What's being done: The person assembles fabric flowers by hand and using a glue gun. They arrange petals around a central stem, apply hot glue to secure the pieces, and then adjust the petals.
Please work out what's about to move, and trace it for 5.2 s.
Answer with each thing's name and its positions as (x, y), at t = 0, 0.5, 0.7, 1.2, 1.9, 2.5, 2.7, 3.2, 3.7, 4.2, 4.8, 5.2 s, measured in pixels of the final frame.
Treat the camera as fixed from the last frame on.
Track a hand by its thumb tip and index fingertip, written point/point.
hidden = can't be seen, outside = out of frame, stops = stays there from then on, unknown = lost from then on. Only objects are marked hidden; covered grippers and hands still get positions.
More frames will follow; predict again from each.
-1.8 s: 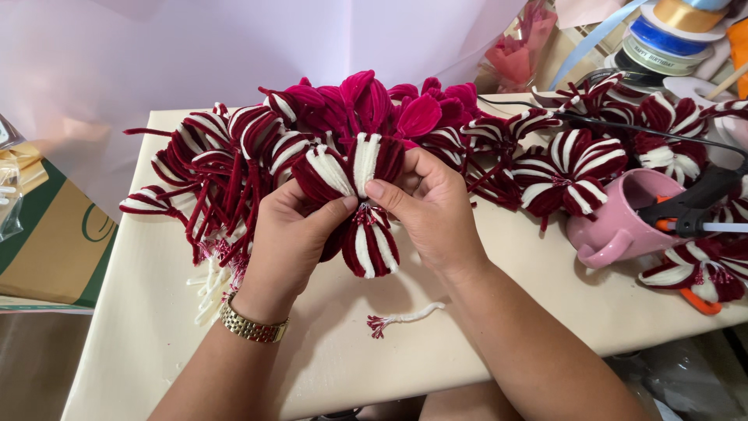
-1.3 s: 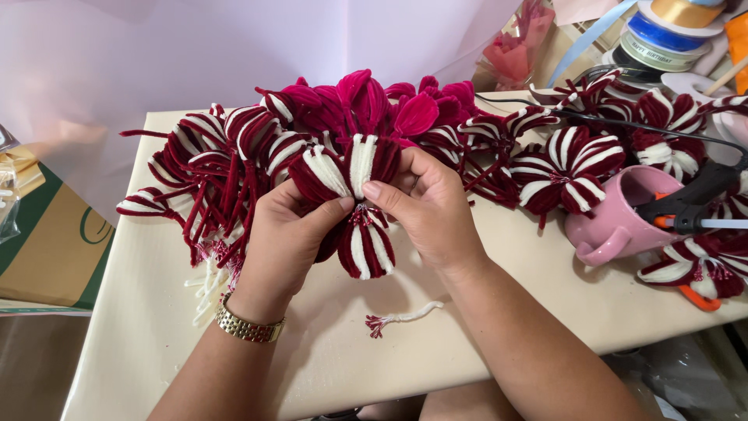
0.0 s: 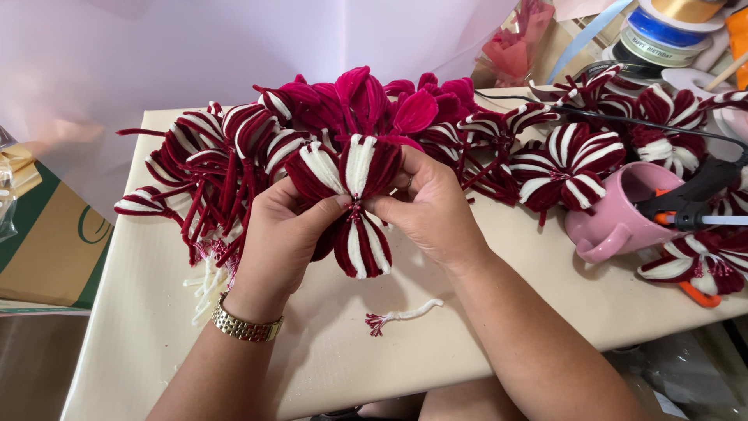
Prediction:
left hand: (356, 195)/(346, 185) (358, 198)/(348, 187) (358, 199)/(350, 187) (333, 202)/(339, 189) (330, 199)/(338, 185) (332, 202)/(342, 190) (331, 203)/(343, 193) (332, 202)/(341, 189) (334, 196)/(343, 180) (355, 194)/(352, 177) (359, 189)/(348, 174) (366, 195)/(354, 183)
right hand: (354, 199)/(363, 171) (352, 204)/(361, 171) (352, 203)/(363, 171) (359, 202)/(368, 166) (354, 203)/(363, 166) (358, 208)/(363, 176) (357, 210)/(362, 178) (366, 203)/(362, 178) (371, 191)/(365, 172) (375, 177)/(371, 171) (382, 180)/(380, 177) (379, 186)/(383, 189)

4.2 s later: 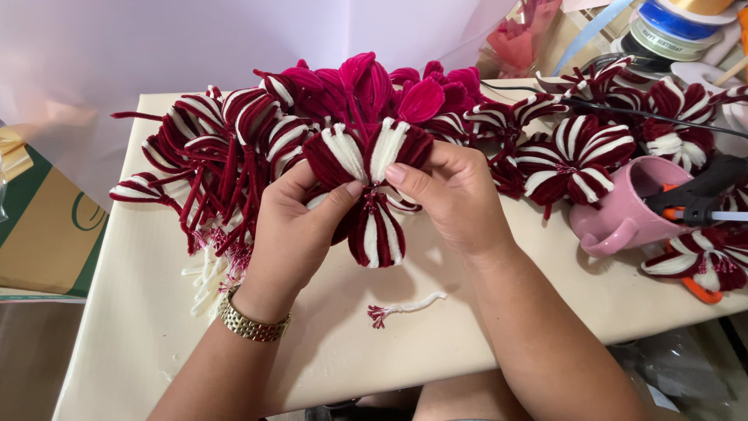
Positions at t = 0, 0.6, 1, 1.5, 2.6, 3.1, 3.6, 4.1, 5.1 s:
right hand: (384, 167)/(380, 160) (389, 170)/(388, 167) (387, 176)/(391, 180) (387, 177)/(389, 179) (388, 179)/(389, 182) (386, 179)/(390, 185) (388, 176)/(388, 176) (383, 176)/(383, 173) (380, 178)/(392, 193)

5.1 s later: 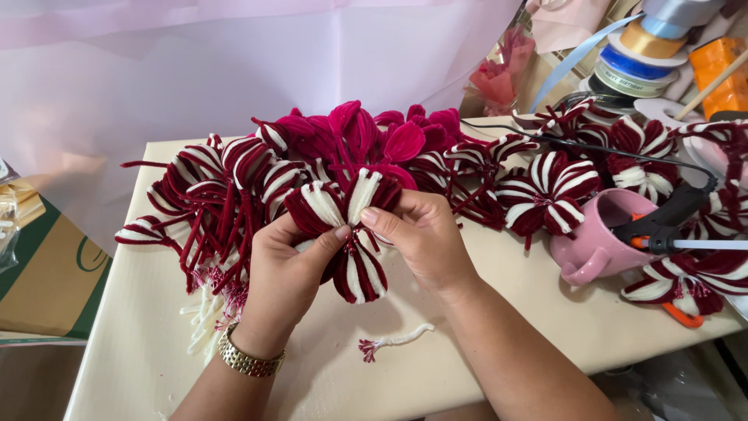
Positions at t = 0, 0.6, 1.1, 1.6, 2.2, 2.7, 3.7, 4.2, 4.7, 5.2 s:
burgundy and white striped pipe-cleaner flower: (352, 232) (351, 234) (351, 235) (356, 237) (350, 237) (350, 237) (349, 237) (355, 227) (361, 217) (346, 242)
left hand: (356, 226)/(346, 216) (347, 233)/(346, 216) (347, 232)/(345, 218) (349, 234)/(348, 214) (347, 234)/(347, 220) (347, 234)/(346, 219) (345, 234)/(344, 220) (310, 214)/(317, 228) (344, 238)/(335, 208) (340, 241)/(332, 219)
right hand: (362, 217)/(374, 231) (359, 215)/(347, 207) (362, 217)/(353, 211) (368, 218)/(359, 211) (361, 218)/(349, 214) (360, 217)/(352, 219) (359, 217)/(349, 216) (375, 207)/(369, 199) (386, 197)/(381, 198) (366, 219)/(368, 228)

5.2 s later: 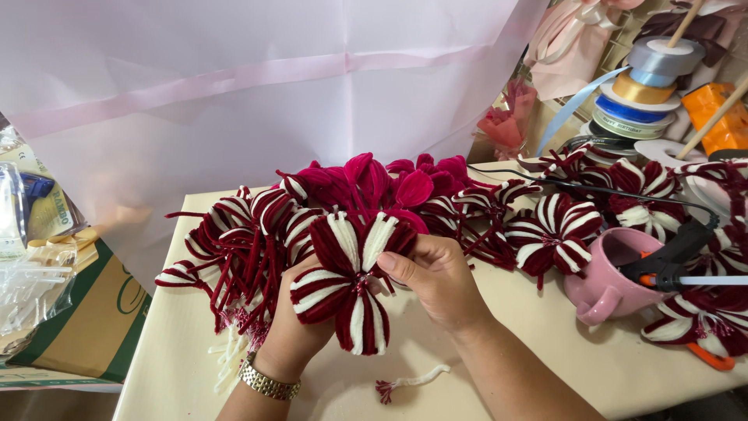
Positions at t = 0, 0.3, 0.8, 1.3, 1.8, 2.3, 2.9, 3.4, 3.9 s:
burgundy and white striped pipe-cleaner flower: (361, 280) (360, 285) (357, 288) (348, 275) (346, 278) (345, 277) (342, 279) (336, 270) (335, 284)
left hand: (356, 279)/(349, 259) (353, 281)/(346, 268) (348, 280)/(340, 276) (347, 273)/(337, 280) (337, 279)/(325, 299) (338, 278)/(331, 289) (339, 279)/(320, 302) (342, 277)/(332, 292) (316, 296)/(310, 308)
right hand: (379, 259)/(381, 267) (377, 262)/(375, 266) (378, 265)/(374, 267) (368, 280)/(374, 268) (371, 288)/(366, 267) (379, 288)/(372, 262) (377, 285)/(370, 265) (390, 266)/(388, 241) (399, 242)/(394, 238)

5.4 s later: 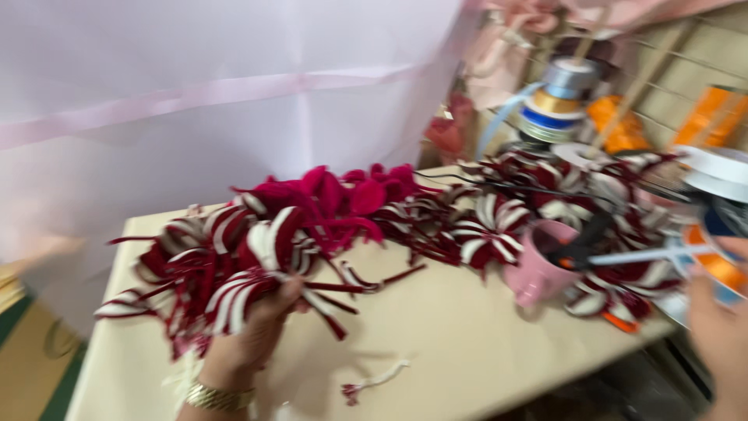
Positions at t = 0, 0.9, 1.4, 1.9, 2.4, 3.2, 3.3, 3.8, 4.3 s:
burgundy and white striped pipe-cleaner flower: (267, 276) (280, 279) (290, 271) (298, 274) (295, 276) (301, 279) (302, 279) (302, 279) (310, 284)
black and orange hot glue gun: (573, 251) (588, 249) (567, 258) (398, 301) (391, 301) (393, 308) (393, 307) (394, 309) (403, 301)
left hand: (299, 283)/(298, 286) (312, 289)/(311, 309) (325, 281)/(323, 305) (335, 285)/(337, 306) (331, 288)/(333, 311) (334, 292)/(336, 311) (333, 293)/(335, 310) (335, 293)/(335, 311) (342, 304)/(345, 299)

